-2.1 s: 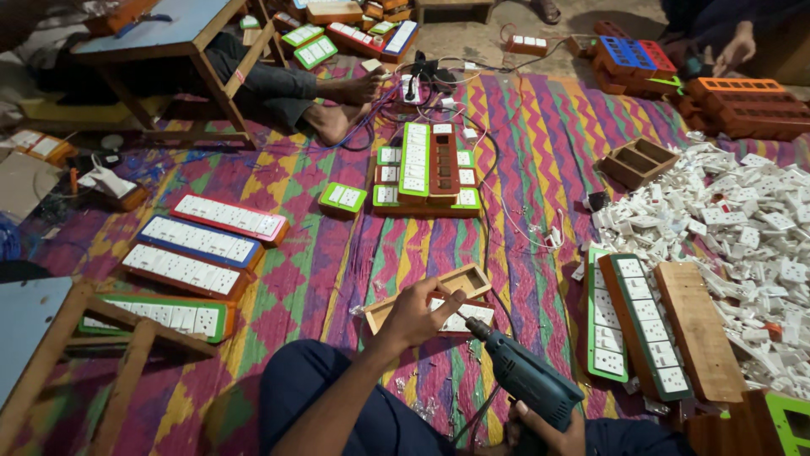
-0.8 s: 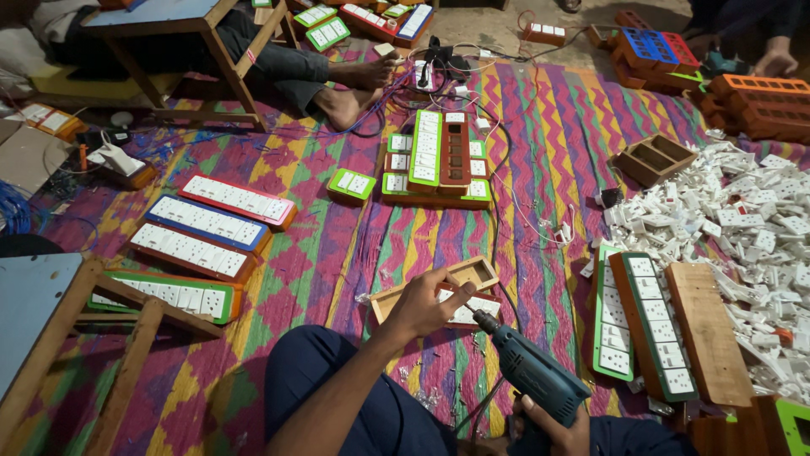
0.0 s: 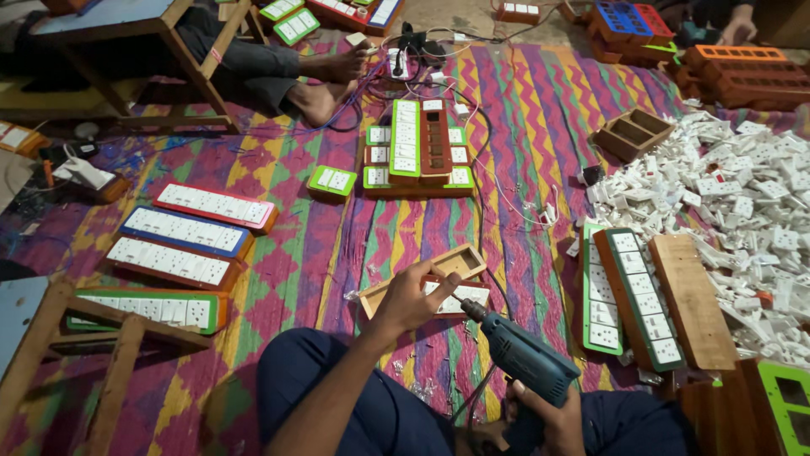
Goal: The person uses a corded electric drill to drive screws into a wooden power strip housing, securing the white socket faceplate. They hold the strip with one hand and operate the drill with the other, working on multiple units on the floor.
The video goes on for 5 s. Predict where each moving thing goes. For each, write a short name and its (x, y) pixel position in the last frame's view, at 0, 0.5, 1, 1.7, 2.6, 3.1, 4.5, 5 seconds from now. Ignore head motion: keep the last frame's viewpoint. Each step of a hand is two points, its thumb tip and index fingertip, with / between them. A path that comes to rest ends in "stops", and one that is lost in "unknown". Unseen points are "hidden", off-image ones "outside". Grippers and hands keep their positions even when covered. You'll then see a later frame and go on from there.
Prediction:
teal corded electric drill: (528, 361) (519, 358) (522, 350) (523, 336) (522, 341) (522, 341) (514, 362) (511, 362)
left hand: (459, 279)/(444, 282) (455, 276)/(445, 279) (456, 271)/(446, 276) (437, 254)/(439, 272) (424, 251)/(429, 287) (425, 256)/(431, 288) (410, 252)/(418, 279) (412, 257)/(417, 281)
right hand: (517, 387)/(518, 376) (512, 393)/(526, 369) (517, 374)/(532, 354) (521, 354)/(530, 333) (524, 368)/(532, 337) (523, 367)/(533, 337) (513, 393)/(519, 365) (512, 395)/(517, 366)

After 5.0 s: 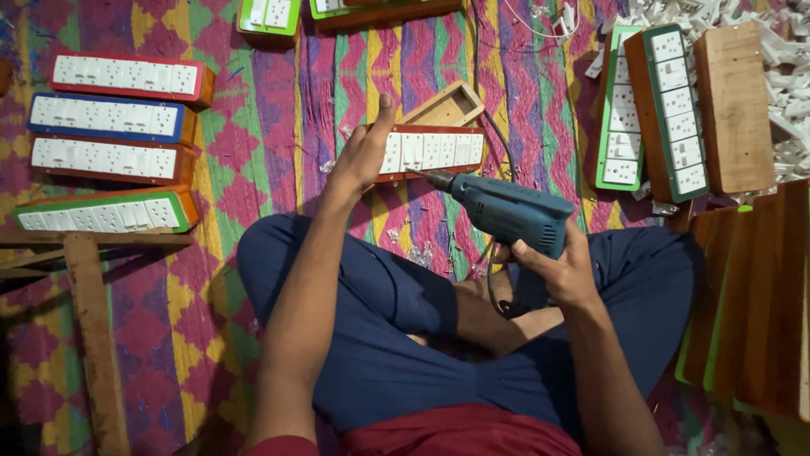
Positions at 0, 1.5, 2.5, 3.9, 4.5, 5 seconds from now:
teal corded electric drill: (516, 213) (593, 173) (620, 222) stops
red-brown wooden power strip with white sockets: (428, 152) (415, 141) (484, 166) (537, 169) (535, 161) (526, 151)
left hand: (385, 97)/(400, 128) (359, 86)/(383, 113) (395, 123)/(435, 147) (460, 150)/(495, 174) (447, 154)/(483, 164) (433, 147)/(486, 156)
right hand: (516, 245)/(522, 212) (598, 186)/(575, 181) (553, 176)/(584, 163) (544, 181)/(597, 142) (443, 272)/(474, 196) (449, 246)/(461, 193)

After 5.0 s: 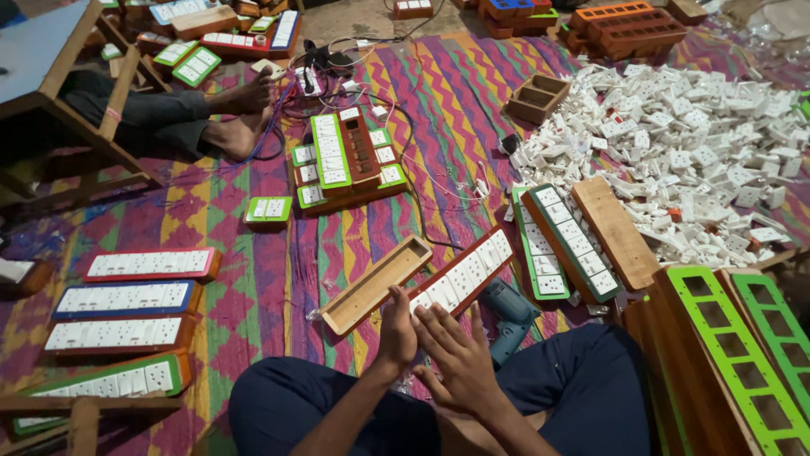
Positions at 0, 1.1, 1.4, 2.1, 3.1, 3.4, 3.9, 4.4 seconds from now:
red-brown wooden power strip with white sockets: (458, 281) (465, 292) (464, 296) (437, 301) (433, 300) (437, 300) (434, 293) (436, 289)
left hand: (389, 287)/(433, 290) (390, 288)/(417, 295) (417, 304)/(412, 301) (369, 260)/(371, 285) (383, 267)/(369, 266) (379, 262)/(370, 269) (398, 276)/(391, 271) (415, 288)/(418, 299)
right hand: (413, 367)/(415, 319) (544, 274)/(521, 266) (528, 290)/(525, 278) (509, 289)/(496, 297) (481, 310)/(470, 312) (488, 307)/(477, 312) (471, 313)/(461, 305) (469, 310)/(460, 301)

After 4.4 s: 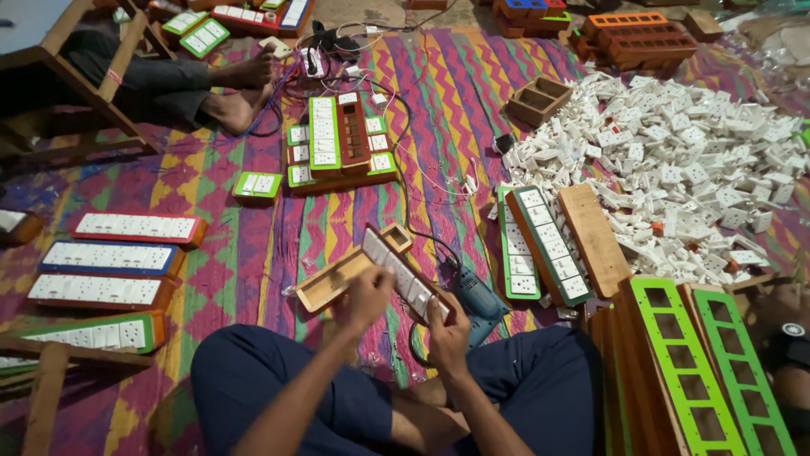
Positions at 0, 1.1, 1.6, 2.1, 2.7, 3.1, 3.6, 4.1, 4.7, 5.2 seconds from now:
red-brown wooden power strip with white sockets: (409, 277) (443, 276) (411, 278) (422, 288) (417, 296) (418, 295) (420, 294) (418, 293) stops
left hand: (390, 275)/(392, 285) (472, 329)/(462, 305) (484, 348)/(451, 301) outside outside outside (287, 373)/(279, 367) (224, 355)/(220, 354) (225, 350)/(226, 349) (229, 351)/(224, 352)
right hand: (436, 300)/(429, 291) (485, 309)/(444, 304) (478, 286)/(440, 297) (488, 284)/(455, 283) (482, 287)/(451, 288) (482, 285)/(451, 288) (486, 282)/(453, 283) (485, 280)/(455, 280) (460, 275)/(450, 280) (447, 280)/(441, 284)

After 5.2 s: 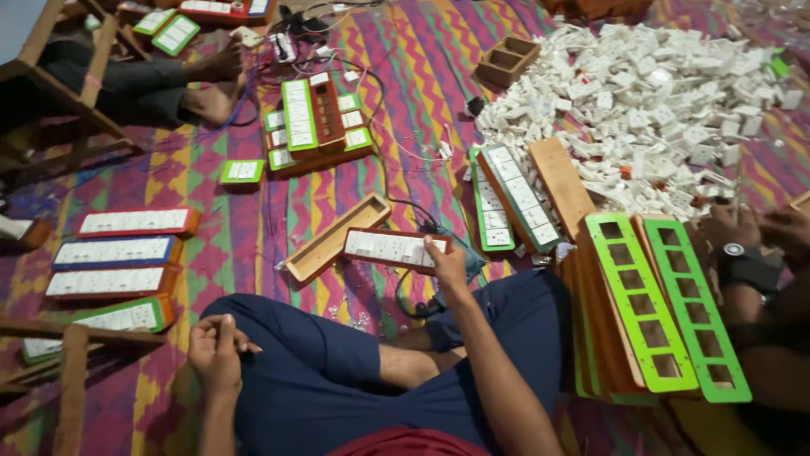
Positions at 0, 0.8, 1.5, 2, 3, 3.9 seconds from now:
red-brown wooden power strip with white sockets: (396, 250) (379, 288) (346, 237) stops
left hand: (228, 316)/(224, 318) (358, 324)/(336, 275) (338, 271)/(315, 246) (342, 263)/(319, 242) stops
right hand: (428, 236)/(423, 241) (429, 242)/(421, 256) (471, 225)/(445, 240) (460, 242)/(446, 253) (528, 403)/(545, 411) (508, 422)/(515, 405)

